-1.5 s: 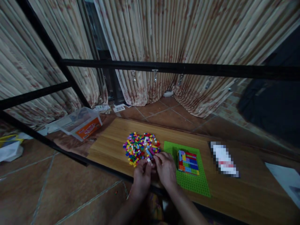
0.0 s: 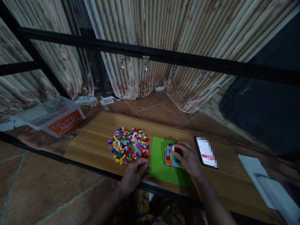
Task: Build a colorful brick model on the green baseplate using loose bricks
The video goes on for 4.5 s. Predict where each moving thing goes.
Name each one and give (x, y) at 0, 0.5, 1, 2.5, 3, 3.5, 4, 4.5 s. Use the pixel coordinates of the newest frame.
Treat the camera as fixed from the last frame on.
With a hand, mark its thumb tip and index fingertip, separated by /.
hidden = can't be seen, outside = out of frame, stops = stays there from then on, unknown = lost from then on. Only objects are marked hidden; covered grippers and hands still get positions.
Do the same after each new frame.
long red brick: hidden hidden hidden (156, 161) (175, 157) (172, 154) stops
left hand: (150, 164)/(149, 167) (149, 166)/(150, 169) (149, 166)/(150, 168) (140, 170)/(144, 172) stops
right hand: (173, 151)/(173, 147) (173, 152)/(172, 149) (172, 154)/(171, 149) (161, 164)/(158, 163) (176, 163)/(176, 157) (172, 159)/(172, 154) (170, 158)/(169, 155) (175, 158)/(173, 154)

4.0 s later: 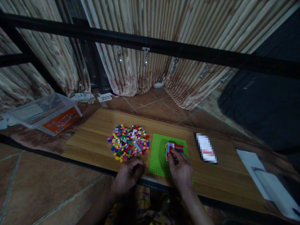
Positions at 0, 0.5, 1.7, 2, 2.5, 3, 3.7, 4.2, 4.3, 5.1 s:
small orange brick: hidden hidden hidden hidden hidden (146, 152) (147, 152) (176, 156) (176, 154) (176, 148)
left hand: (141, 167)/(144, 168) (142, 167)/(144, 168) (142, 167)/(144, 168) (141, 166)/(144, 167) (141, 169)/(144, 170) (139, 173)/(143, 173) (141, 170)/(143, 172) stops
right hand: (170, 155)/(170, 152) (176, 155)/(173, 151) (175, 160)/(168, 151) (175, 160)/(168, 151) (171, 159)/(167, 151) (148, 155)/(146, 153) (150, 154)/(149, 155) (177, 158)/(177, 158) (179, 155)/(177, 156) (181, 148)/(178, 149)

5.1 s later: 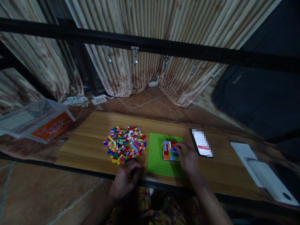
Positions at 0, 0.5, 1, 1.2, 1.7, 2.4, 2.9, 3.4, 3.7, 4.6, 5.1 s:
long light blue brick: (135, 148) (135, 148) (135, 148) (135, 148) (135, 148) (133, 147) (133, 143) (178, 149) (178, 147) stops
left hand: (140, 170)/(141, 171) (139, 170)/(141, 171) (140, 170)/(142, 171) (140, 170)/(142, 171) (140, 174)/(142, 174) (138, 178)/(143, 175) (139, 175)/(143, 174) (140, 172)/(141, 173) stops
right hand: (177, 145)/(174, 146) (175, 147)/(171, 145) (177, 152)/(170, 146) (179, 152)/(171, 144) (169, 157)/(165, 153) (133, 147)/(131, 148) (134, 145)/(131, 141) (182, 150)/(181, 148) (180, 148)/(180, 146) (178, 146)/(179, 145) (178, 147)/(177, 146)

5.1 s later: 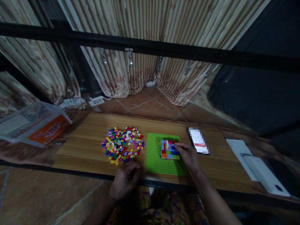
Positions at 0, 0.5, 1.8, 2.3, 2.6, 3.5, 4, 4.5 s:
left hand: (139, 171)/(140, 172) (139, 171)/(140, 173) (139, 170)/(140, 173) (139, 170)/(140, 172) (139, 169)/(140, 172) (154, 164)/(157, 159) (164, 164)/(166, 150) (163, 164)/(166, 150)
right hand: (175, 145)/(174, 144) (175, 146)/(174, 142) (174, 147)/(169, 145) (178, 150)/(176, 147) (182, 151)/(182, 150) (184, 151)/(183, 149) (184, 151)/(182, 149) (179, 146)/(177, 144)

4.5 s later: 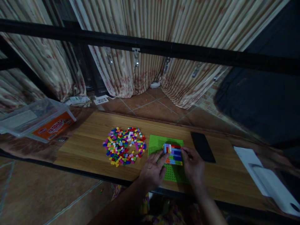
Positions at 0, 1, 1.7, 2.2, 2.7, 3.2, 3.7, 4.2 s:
small dark blue brick: hidden hidden hidden (144, 147) (144, 147) (145, 147) (175, 145) (190, 152)
left hand: (165, 169)/(169, 154) (165, 169)/(168, 154) (165, 170)/(169, 154) (165, 170)/(169, 155) (166, 174)/(169, 161) (166, 173)/(170, 162) (164, 168)/(169, 154) (164, 168)/(169, 154)
right hand: (183, 151)/(181, 149) (170, 148)/(166, 149) (173, 152)/(168, 149) (175, 155)/(168, 150) (148, 150)/(145, 146) (147, 149)/(145, 147) (175, 149)/(176, 144) (193, 154)/(192, 151)

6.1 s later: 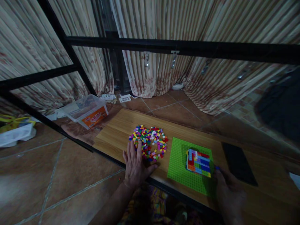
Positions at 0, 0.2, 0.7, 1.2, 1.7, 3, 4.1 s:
small dark blue brick: (217, 169) (217, 168) (216, 168) (216, 167) (217, 158) (205, 153) hidden
left hand: (156, 164)/(141, 142) (158, 162)/(142, 141) (162, 147)/(153, 131) (173, 152)/(168, 138) (154, 149)/(152, 140) (149, 149)/(146, 141) (148, 148)/(146, 141)
right hand: (218, 171)/(218, 168) (217, 171)/(218, 168) (217, 171)/(218, 168) (216, 170)/(215, 168) (216, 161)/(213, 158) (204, 152)/(203, 150) (160, 154)/(155, 153)

